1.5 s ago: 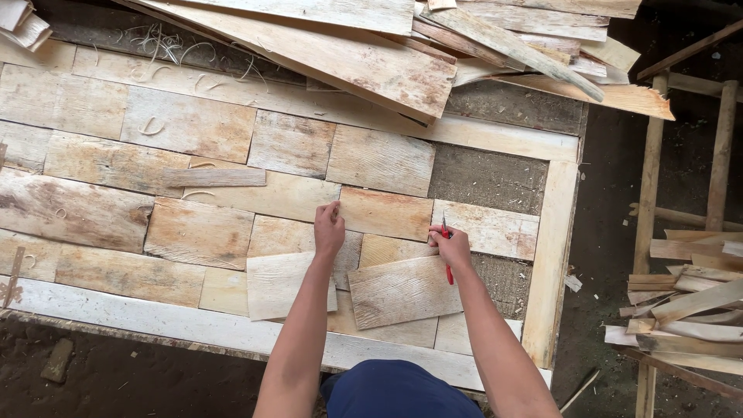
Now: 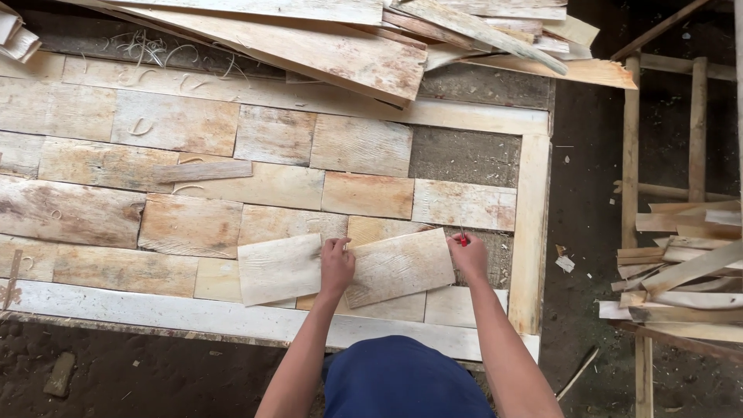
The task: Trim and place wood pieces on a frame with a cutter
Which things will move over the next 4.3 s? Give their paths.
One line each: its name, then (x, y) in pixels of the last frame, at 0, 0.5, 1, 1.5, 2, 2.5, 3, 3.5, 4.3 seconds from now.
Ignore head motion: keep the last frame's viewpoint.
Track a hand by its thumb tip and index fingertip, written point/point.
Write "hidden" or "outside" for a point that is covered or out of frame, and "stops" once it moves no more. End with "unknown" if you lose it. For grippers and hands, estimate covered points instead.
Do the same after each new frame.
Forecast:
red-handled cutter: (463, 243) (470, 296) (466, 303) (461, 299) (447, 270) (445, 268) (457, 276) (469, 320) (521, 253)
long beige rough-grained wood piece: (401, 267) (394, 281) (392, 285) (391, 308) (390, 310) (392, 308) (391, 310) (390, 307) (458, 219)
left hand: (349, 255)/(350, 242) (350, 260)/(350, 248) (341, 264)/(341, 256) (338, 277)/(337, 272) (347, 267)/(346, 254) (348, 267)/(350, 251) (338, 277)/(338, 269) (337, 298)/(332, 291) (402, 228)/(398, 203)
right hand: (446, 241)/(450, 239) (449, 278)/(451, 284) (442, 288)/(444, 285) (446, 308)/(447, 306) (434, 273)/(435, 265) (431, 272)/(432, 265) (441, 279)/(443, 277) (445, 307)/(446, 302) (506, 235)/(510, 224)

